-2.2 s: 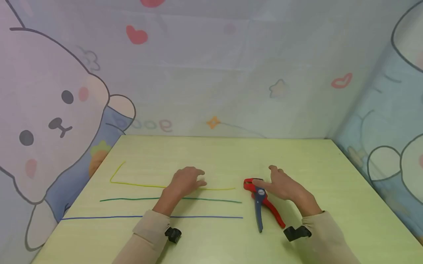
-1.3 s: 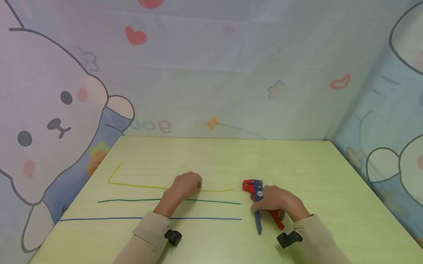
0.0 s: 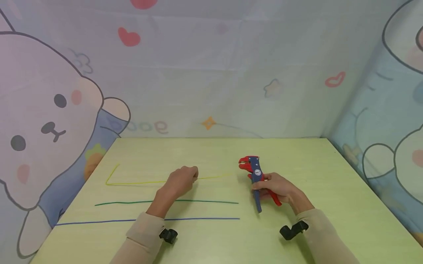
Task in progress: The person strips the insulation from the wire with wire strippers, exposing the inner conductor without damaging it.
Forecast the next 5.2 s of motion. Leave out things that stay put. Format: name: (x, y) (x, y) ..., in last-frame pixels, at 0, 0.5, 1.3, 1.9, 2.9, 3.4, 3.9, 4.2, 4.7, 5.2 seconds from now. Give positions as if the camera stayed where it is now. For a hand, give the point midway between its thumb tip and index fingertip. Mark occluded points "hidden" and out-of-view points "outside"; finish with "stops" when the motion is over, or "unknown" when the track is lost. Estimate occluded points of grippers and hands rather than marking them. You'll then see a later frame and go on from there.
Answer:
red and blue wire stripper: (258, 177) (257, 176) (255, 180) (255, 181) (251, 181) stops
bent yellow wire: (152, 182) (152, 180) (159, 178) (160, 177) (161, 175) (161, 174) (161, 175) (161, 174) (163, 173) (164, 171)
left hand: (195, 177) (198, 174) (203, 172) stops
right hand: (248, 183) (245, 183) (242, 189) (243, 191) (238, 192) stops

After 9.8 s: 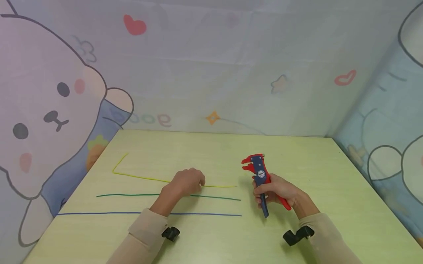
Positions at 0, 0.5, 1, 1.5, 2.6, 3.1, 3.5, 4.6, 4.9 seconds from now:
green wire: (157, 194) (157, 194) (158, 194) (156, 190) (157, 183) (158, 182) stops
left hand: (201, 183) (198, 191) (196, 186) (200, 180) (203, 173) stops

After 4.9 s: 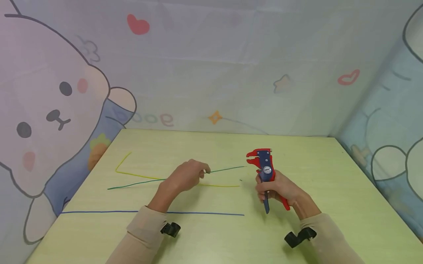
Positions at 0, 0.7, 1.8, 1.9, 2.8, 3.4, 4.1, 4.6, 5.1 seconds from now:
red and blue wire stripper: (267, 173) (266, 175) (264, 177) (264, 176) (265, 176) (265, 177) (265, 179) (264, 181) (265, 182)
blue wire: (138, 212) (138, 212) (138, 212) (138, 212) (143, 211) (143, 208) (149, 195) (153, 189) (153, 188)
left hand: (204, 171) (203, 184) (201, 185) (200, 185) (205, 205) (202, 199) (214, 185) (216, 176) (216, 175)
right hand: (253, 182) (253, 183) (249, 185) (249, 184) (251, 183) (252, 185) (252, 186) (252, 190) (252, 193)

